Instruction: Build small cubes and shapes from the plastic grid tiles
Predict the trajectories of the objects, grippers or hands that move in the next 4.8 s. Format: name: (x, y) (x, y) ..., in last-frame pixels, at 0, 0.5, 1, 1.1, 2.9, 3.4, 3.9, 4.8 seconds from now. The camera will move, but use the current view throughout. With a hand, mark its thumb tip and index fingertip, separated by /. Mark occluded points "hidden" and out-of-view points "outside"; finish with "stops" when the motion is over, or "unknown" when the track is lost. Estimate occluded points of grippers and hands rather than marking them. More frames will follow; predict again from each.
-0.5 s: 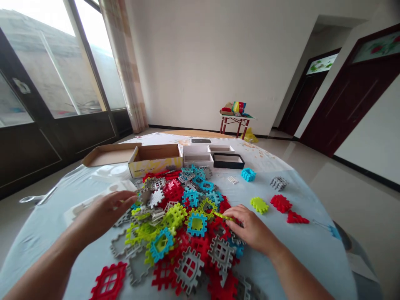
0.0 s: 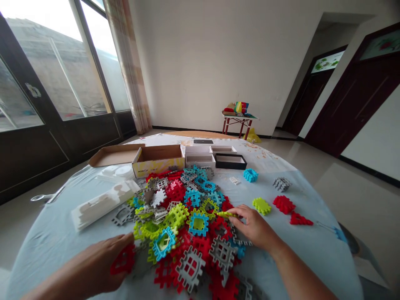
lime green open tile: (225, 214) (225, 210) (227, 209) (226, 209) (260, 200) stops
red window tile: (124, 260) (179, 206) (180, 201) (180, 201) hidden hidden hidden hidden
blue square frame tile: (198, 224) (198, 224) (198, 224) (198, 224) (198, 224) (198, 224) (198, 224) (223, 207)
left hand: (119, 271)/(133, 245) (184, 210)/(182, 206) (173, 187)/(174, 186) (171, 191)/(172, 193) unknown
right hand: (231, 218)/(225, 214) (231, 214)/(226, 210) (232, 213)/(227, 208) (233, 212)/(227, 207) (254, 205)/(263, 196) (258, 206)/(261, 196) (230, 214)/(224, 206) (230, 203)/(227, 196)

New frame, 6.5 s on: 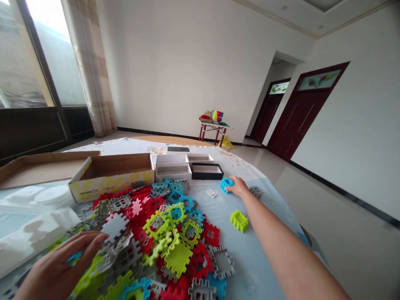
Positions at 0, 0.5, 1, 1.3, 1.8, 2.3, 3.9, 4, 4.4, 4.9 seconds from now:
lime green window tile: (191, 233) (191, 233) (191, 233) (191, 233) (192, 231) (201, 229) (239, 216) (240, 216) (242, 219) (242, 219)
right hand: (226, 189)/(228, 178) (225, 190)/(231, 177) (224, 186)/(233, 173) (208, 208)/(206, 199) (194, 239)/(195, 224) (211, 233)/(209, 230) (240, 224)/(242, 208) (240, 224)/(242, 208) (213, 237)/(210, 224) (187, 270)/(182, 242)

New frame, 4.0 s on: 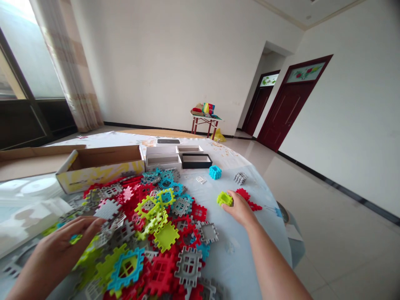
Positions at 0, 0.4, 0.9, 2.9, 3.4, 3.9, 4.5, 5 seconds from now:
solid lime green tile: (166, 236) (166, 236) (166, 238) (193, 227) (226, 196) stops
left hand: (103, 229)/(103, 224) (109, 230)/(107, 228) (106, 220)/(114, 224) (107, 222)/(111, 226) unknown
right hand: (224, 204)/(227, 191) (198, 214)/(196, 204) (175, 241)/(170, 219) (192, 249)/(187, 216) (222, 199)/(228, 188) (221, 201)/(226, 189) (211, 249)/(204, 215) (193, 248)/(189, 213)

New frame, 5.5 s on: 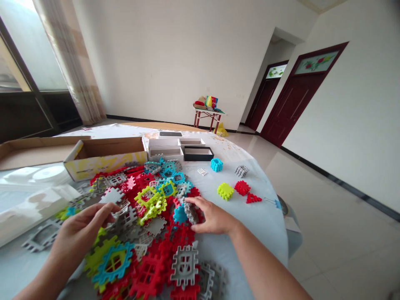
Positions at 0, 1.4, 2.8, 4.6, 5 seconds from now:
solid grey tile: (189, 212) (183, 233) stops
solid blue tile: (180, 215) (180, 215) (202, 187) (220, 177) (220, 177)
right hand: (193, 233)/(185, 200) (189, 206)/(185, 199) (201, 197)/(203, 183) (214, 171)/(220, 164) (214, 170)/(219, 165)

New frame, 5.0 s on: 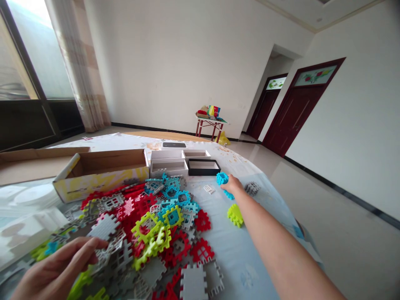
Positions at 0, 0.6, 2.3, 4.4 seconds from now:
grey window tile: (189, 218) (189, 218) (189, 218) (207, 227)
right hand: (222, 187)/(227, 180) (220, 183)/(226, 178) (228, 191)/(230, 183) (211, 247)/(208, 214)

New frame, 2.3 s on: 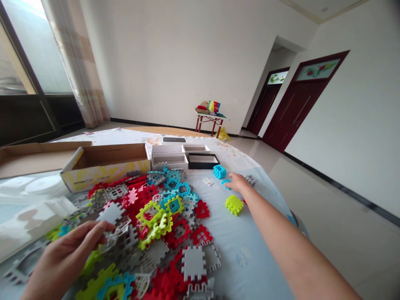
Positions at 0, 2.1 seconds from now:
grey window tile: (188, 208) (207, 215)
right hand: (226, 184)/(228, 176) (209, 232)/(207, 203)

